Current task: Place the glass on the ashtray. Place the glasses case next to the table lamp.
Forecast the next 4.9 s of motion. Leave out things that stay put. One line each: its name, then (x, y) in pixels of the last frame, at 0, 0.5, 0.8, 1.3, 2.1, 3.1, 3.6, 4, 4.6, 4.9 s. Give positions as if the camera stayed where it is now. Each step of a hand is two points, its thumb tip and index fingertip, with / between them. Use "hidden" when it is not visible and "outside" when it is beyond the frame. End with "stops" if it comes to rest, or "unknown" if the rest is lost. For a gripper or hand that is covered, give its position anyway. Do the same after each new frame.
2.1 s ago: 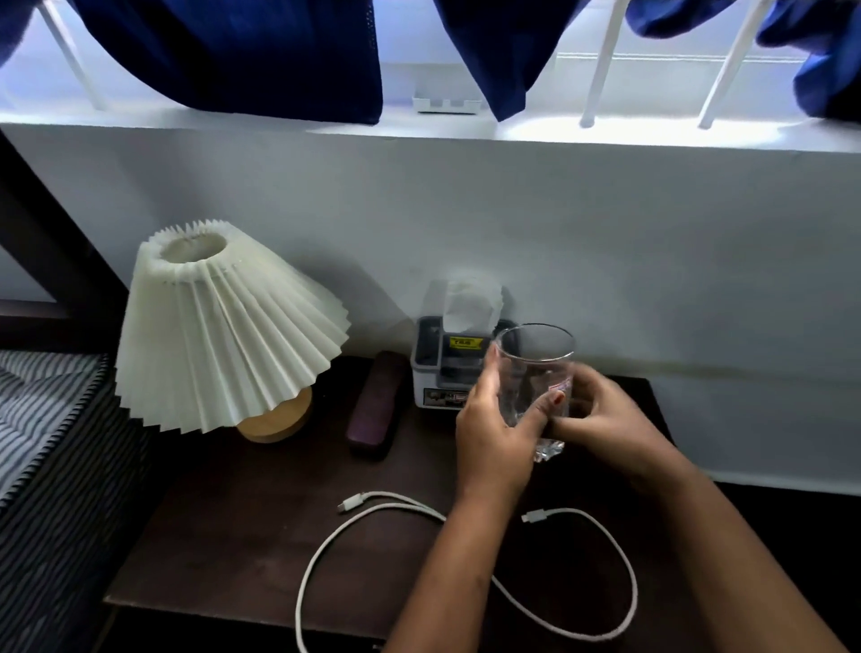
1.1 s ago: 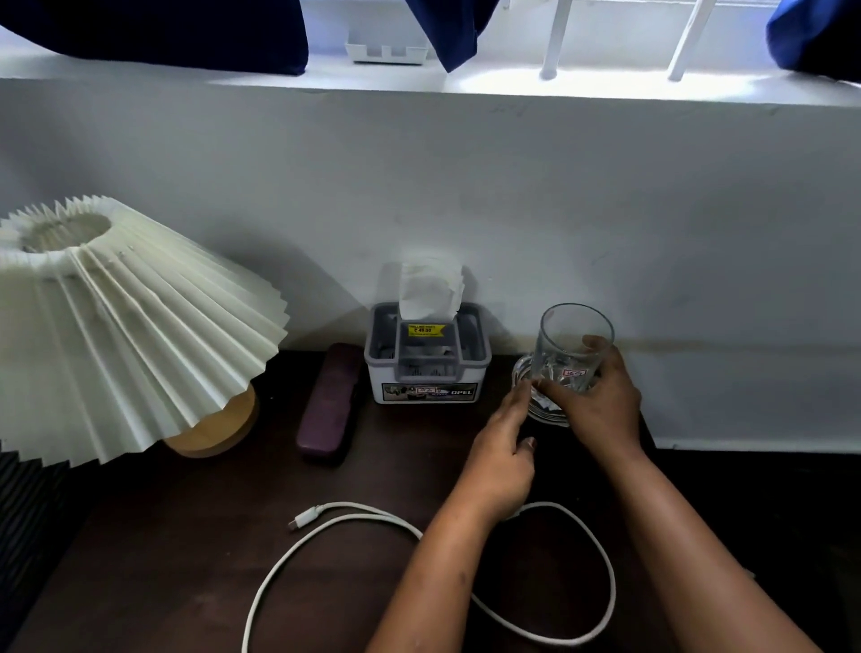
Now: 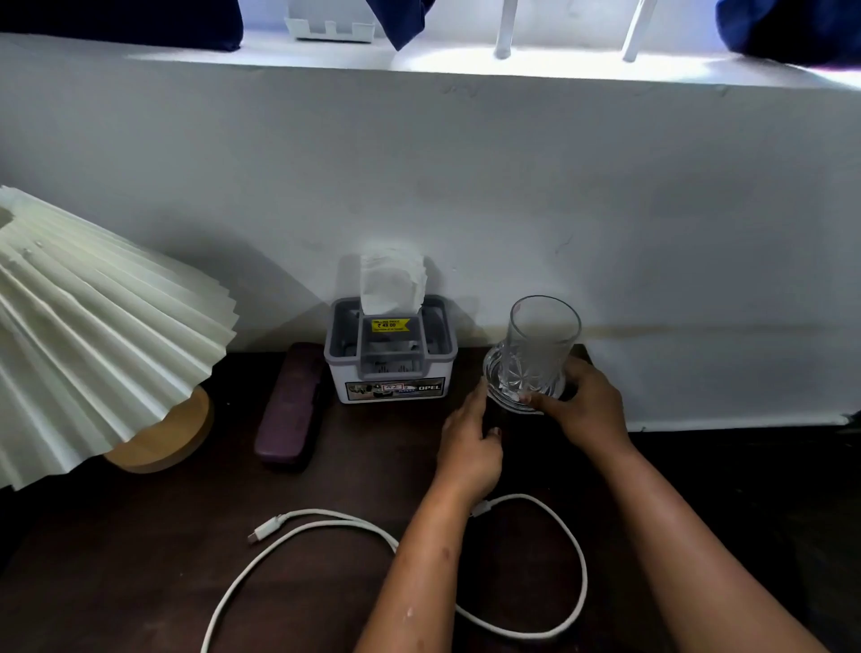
clear drinking glass: (537, 346) (546, 332) (533, 331) (533, 330) (571, 328) stops
cut-glass ashtray: (519, 380) (531, 369) (522, 366) (521, 366) (557, 364) stops
maroon glasses case: (289, 405) (289, 405) (289, 405) (289, 405) (289, 405) (299, 386) (268, 390) stops
left hand: (493, 431)/(486, 374) (514, 436)/(513, 374) (511, 434)/(499, 368) (516, 437)/(500, 370) (560, 432)/(533, 366) (293, 416)/(283, 397) (264, 424)/(253, 414) (235, 440)/(226, 410) (310, 392)/(292, 337) (332, 399)/(325, 342)
right hand: (517, 397)/(530, 365) (555, 375)/(566, 355) (545, 371)/(552, 355) (549, 372)/(550, 355) (583, 369)/(585, 352) (294, 439)/(294, 405) (269, 472)/(261, 404) (262, 490)/(240, 420) (433, 353)/(448, 317) (405, 358)/(435, 320)

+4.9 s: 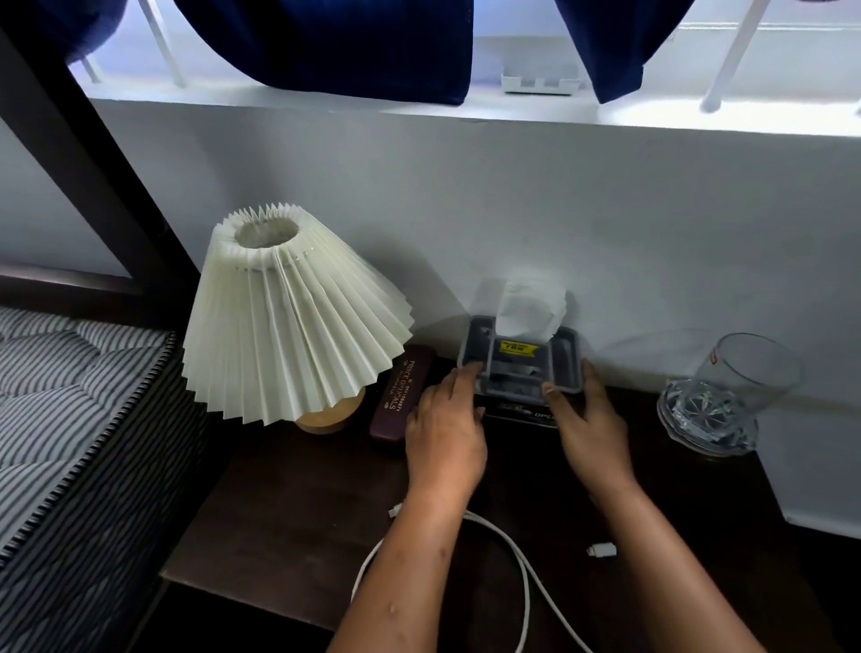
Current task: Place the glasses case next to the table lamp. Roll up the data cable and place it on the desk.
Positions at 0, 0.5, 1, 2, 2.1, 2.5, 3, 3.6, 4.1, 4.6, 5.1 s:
grey tissue box organizer: (519, 370) (488, 372) stops
white data cable: (519, 555) (519, 555) (519, 555) (532, 492) outside hidden hidden hidden (366, 563) (416, 537) (476, 563)
left hand: (476, 407)/(476, 355) (447, 407)/(442, 361) (440, 432)/(431, 409) (322, 645)/outside outside unknown
right hand: (547, 384)/(579, 352) (515, 391)/(547, 357) (505, 500)/(519, 490) (843, 624)/outside outside/(681, 466) unknown

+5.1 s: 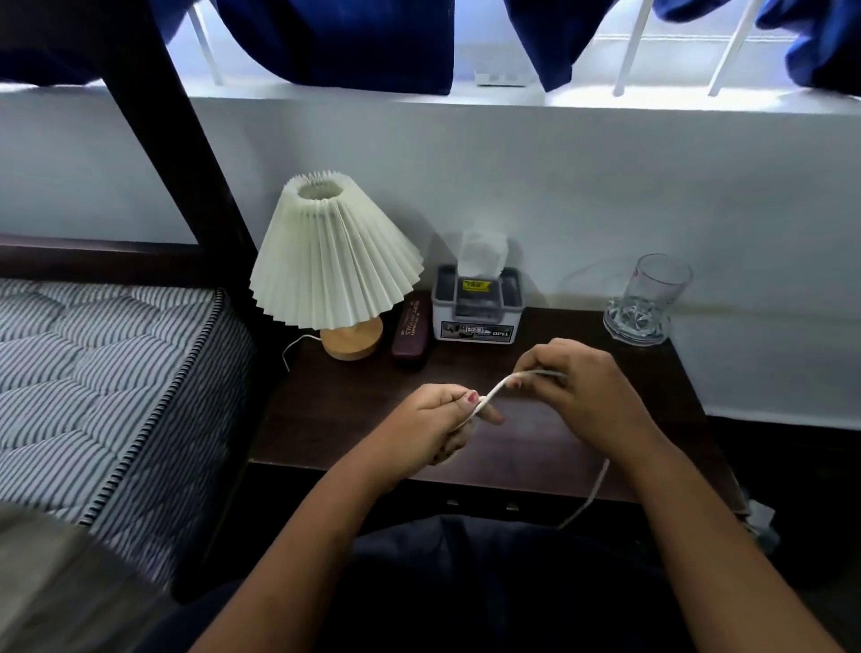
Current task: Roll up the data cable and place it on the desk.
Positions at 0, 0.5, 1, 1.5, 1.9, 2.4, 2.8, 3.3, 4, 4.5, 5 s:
white data cable: (491, 393) (441, 361) (429, 363) (482, 386) (400, 345) (486, 388) (486, 379) (390, 342) (480, 411) (468, 390) (460, 391)
left hand: (472, 393)/(497, 416) (422, 324)/(454, 311) (438, 363)/(438, 324) (477, 354)/(523, 363) (391, 318)/(401, 295) (486, 387)/(502, 406) (480, 351)/(529, 351) (391, 319)/(411, 319) (485, 367)/(528, 404) (451, 337)/(467, 373) (430, 328)/(458, 365)
right hand: (509, 376)/(516, 377) (449, 418)/(451, 417) (464, 396)/(467, 390) (507, 364)/(507, 366) (435, 440)/(446, 442) (520, 357)/(519, 352) (519, 349)/(506, 352) (440, 424)/(427, 409) (504, 361)/(488, 357) (466, 384)/(454, 379) (462, 399)/(448, 365)

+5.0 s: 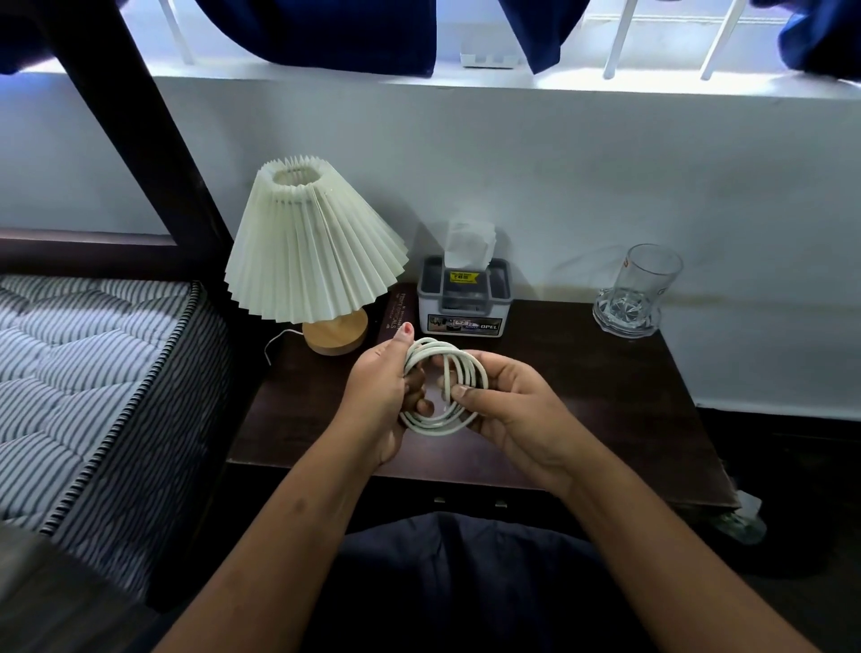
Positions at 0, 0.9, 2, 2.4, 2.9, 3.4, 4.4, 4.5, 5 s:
white data cable: (443, 386) (473, 402) (493, 410) (508, 413) (509, 406) (480, 387) (452, 366) stops
left hand: (412, 320)/(441, 359) (456, 333)/(478, 362) (496, 350)/(513, 380) (509, 362)/(524, 393) (499, 358)/(504, 390) (464, 343)/(486, 361) (418, 326)/(442, 351) stops
right hand: (445, 395)/(430, 359) (503, 326)/(466, 344) (533, 313)/(501, 334) (567, 312)/(529, 336) (571, 310)/(532, 330) (499, 334)/(468, 371) (467, 359)/(455, 336) (467, 360)/(457, 335) (467, 366)/(447, 347)

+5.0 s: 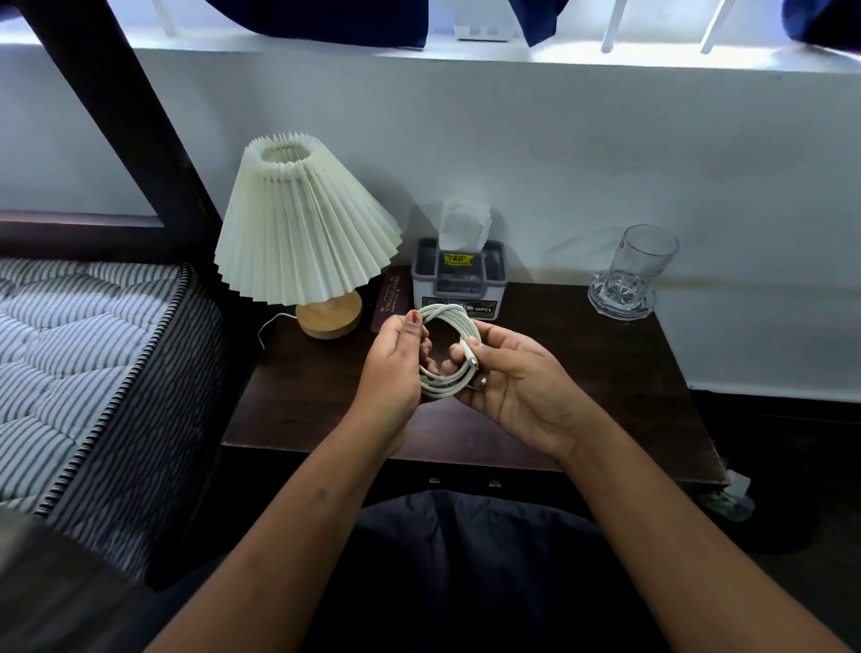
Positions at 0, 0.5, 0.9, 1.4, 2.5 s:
white data cable: (445, 350) (443, 342) (455, 349) (540, 334) (546, 298)
left hand: (413, 309)/(434, 331) (414, 316)/(435, 328) (435, 328)/(453, 329) (522, 319)/(519, 316) (551, 329)/(529, 286)
right hand: (460, 346)/(440, 326) (457, 348)/(440, 339) (471, 354)/(465, 336) (551, 336)/(564, 335) (557, 304)/(557, 293)

